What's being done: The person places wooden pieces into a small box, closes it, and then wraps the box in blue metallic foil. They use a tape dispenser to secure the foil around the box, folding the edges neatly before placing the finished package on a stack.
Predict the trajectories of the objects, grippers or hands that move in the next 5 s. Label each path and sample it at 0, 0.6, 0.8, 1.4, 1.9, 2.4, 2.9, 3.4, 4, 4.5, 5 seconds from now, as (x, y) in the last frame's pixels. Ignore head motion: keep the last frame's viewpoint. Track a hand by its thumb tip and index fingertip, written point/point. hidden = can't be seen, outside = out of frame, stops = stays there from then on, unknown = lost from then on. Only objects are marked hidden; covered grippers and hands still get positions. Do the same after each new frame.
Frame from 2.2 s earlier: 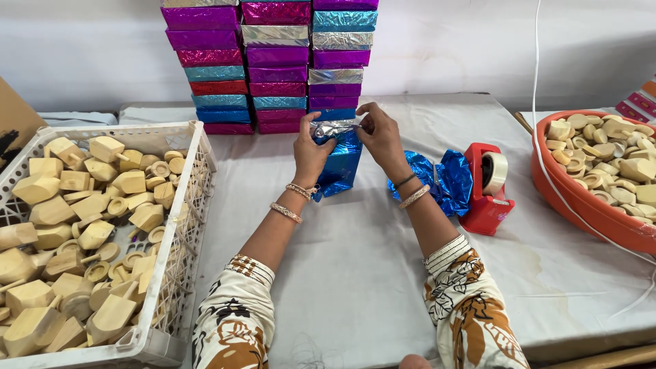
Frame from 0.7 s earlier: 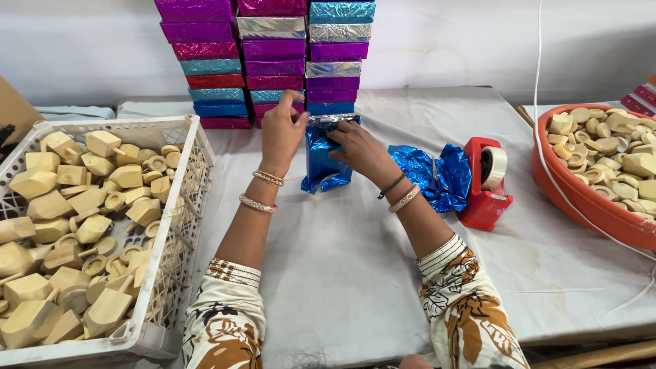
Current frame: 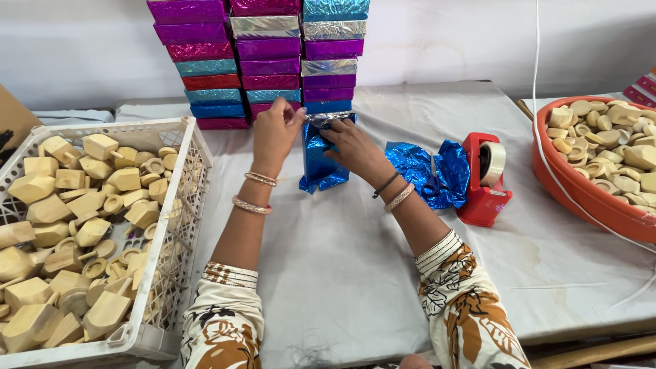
left hand: (303, 110)/(294, 115) (307, 117)/(301, 120) (315, 132)/(302, 130) (318, 137)/(318, 136) (308, 137)/(313, 125) (306, 138)/(313, 125) (295, 140)/(305, 138) (319, 150)/(319, 148) (326, 158)/(321, 153) (326, 157)/(323, 149) (328, 162)/(329, 142)
right hand: (325, 156)/(322, 131) (325, 156)/(321, 130) (325, 156)/(321, 131) (329, 157)/(322, 135) (336, 150)/(327, 126) (335, 145)/(319, 136) (336, 148)/(321, 138) (339, 141)/(326, 131) (324, 113)/(327, 109) (343, 135)/(359, 114) (344, 129)/(351, 126)

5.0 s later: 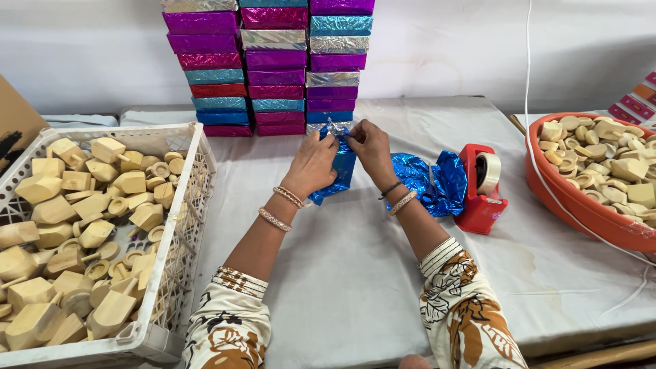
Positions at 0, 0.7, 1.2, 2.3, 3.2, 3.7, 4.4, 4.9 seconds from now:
left hand: (332, 169)/(334, 150) (336, 171)/(337, 146) (334, 164)/(334, 129) (337, 170)/(335, 147) (321, 143)/(318, 118) (325, 145)/(318, 119) (324, 145)/(323, 128) (327, 146)/(318, 128)
right hand: (347, 138)/(354, 135) (347, 144)/(352, 132) (343, 143)/(348, 139) (343, 139)/(351, 126) (337, 144)/(337, 120) (341, 131)/(345, 124) (343, 115)/(346, 114) (344, 137)/(346, 121)

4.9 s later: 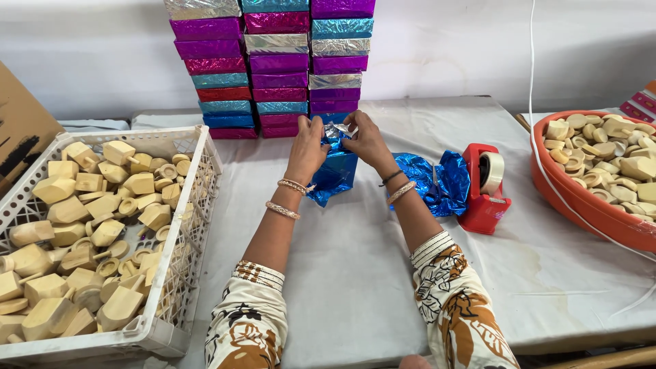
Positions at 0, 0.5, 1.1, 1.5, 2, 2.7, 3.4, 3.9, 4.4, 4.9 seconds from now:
left hand: (329, 147)/(320, 129) (321, 137)/(314, 121) (321, 138)/(320, 132) (322, 138)/(324, 133) (328, 144)/(321, 134) (322, 140)/(322, 130) (308, 147)/(308, 149) (329, 166)/(326, 150) (332, 170)/(328, 149) (330, 169)/(332, 139)
right hand: (346, 138)/(347, 123) (340, 141)/(339, 126) (340, 140)/(341, 130) (341, 138)/(342, 133) (342, 145)/(344, 138) (339, 148)/(331, 142) (343, 151)/(330, 152) (339, 144)/(337, 130) (336, 138)/(338, 126) (343, 137)/(339, 118)

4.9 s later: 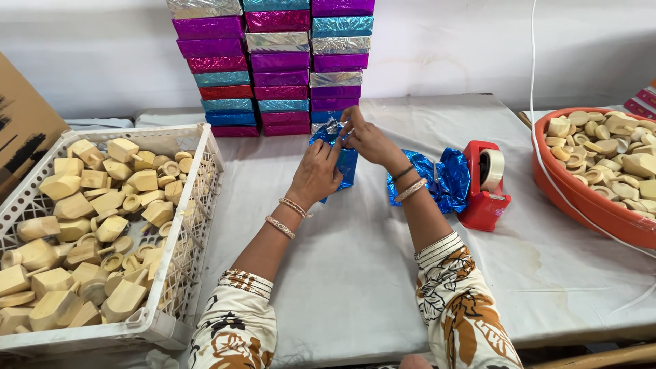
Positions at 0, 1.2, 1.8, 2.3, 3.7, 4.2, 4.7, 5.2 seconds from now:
box wrapped in blue foil: (337, 162) (339, 151) (339, 151) (342, 151) (344, 151) (342, 151) (340, 153) (338, 158)
left hand: (335, 169)/(337, 140) (340, 168)/(339, 152) (341, 168)/(339, 153) (343, 168)/(341, 155) (346, 170)/(344, 154) (345, 170)/(343, 150) stops
right hand: (348, 138)/(344, 119) (337, 102)/(331, 99) (331, 113)/(333, 113) (340, 101)/(342, 105) (336, 110)/(337, 113) (365, 96)/(360, 102) (398, 123)/(401, 117) (424, 149)/(418, 145)

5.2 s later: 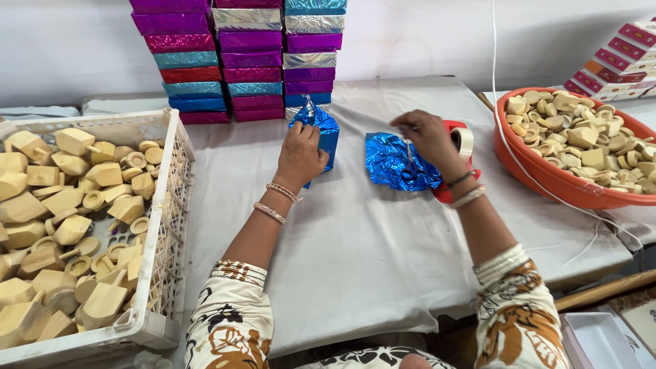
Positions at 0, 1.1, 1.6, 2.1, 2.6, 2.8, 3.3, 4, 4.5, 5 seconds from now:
left hand: (320, 150)/(317, 129) (305, 115)/(297, 94) (304, 112)/(304, 107) (309, 116)/(307, 114) (310, 122)/(310, 119) (309, 124)/(311, 122) (303, 128)/(310, 127) (316, 139)/(323, 120) (314, 139)/(324, 121) (312, 135)/(323, 122)
right hand: (400, 127)/(395, 123) (328, 109)/(323, 100) (326, 110)/(321, 104) (321, 115)/(324, 106) (325, 122)/(325, 120) (327, 124)/(325, 121) (329, 134)/(323, 123) (328, 132)/(327, 125) (360, 107)/(366, 98) (477, 148)/(483, 154)

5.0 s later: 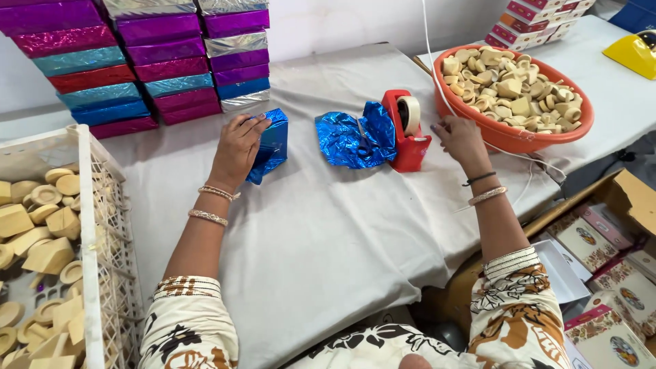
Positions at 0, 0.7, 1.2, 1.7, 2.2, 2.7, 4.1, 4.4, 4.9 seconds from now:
box wrapped in blue foil: (266, 146) (269, 143) (269, 144) (270, 144) (268, 144) (270, 143) (265, 141) (257, 135) (259, 135)
left hand: (260, 138)/(271, 121) (262, 134)/(273, 118) (262, 135)/(272, 118) (262, 135)/(272, 119) (259, 135)/(269, 120) (260, 135)/(266, 120) (252, 134)/(250, 122) (251, 128)/(247, 116) (253, 128)/(248, 117)
right hand: (432, 125)/(438, 130) (431, 124)/(433, 126) (432, 139)/(432, 141) (417, 167)/(417, 167) (327, 118)/(331, 121) (274, 110)/(279, 112) (310, 102)/(309, 98) (404, 102)/(409, 103) (430, 126)/(431, 133)

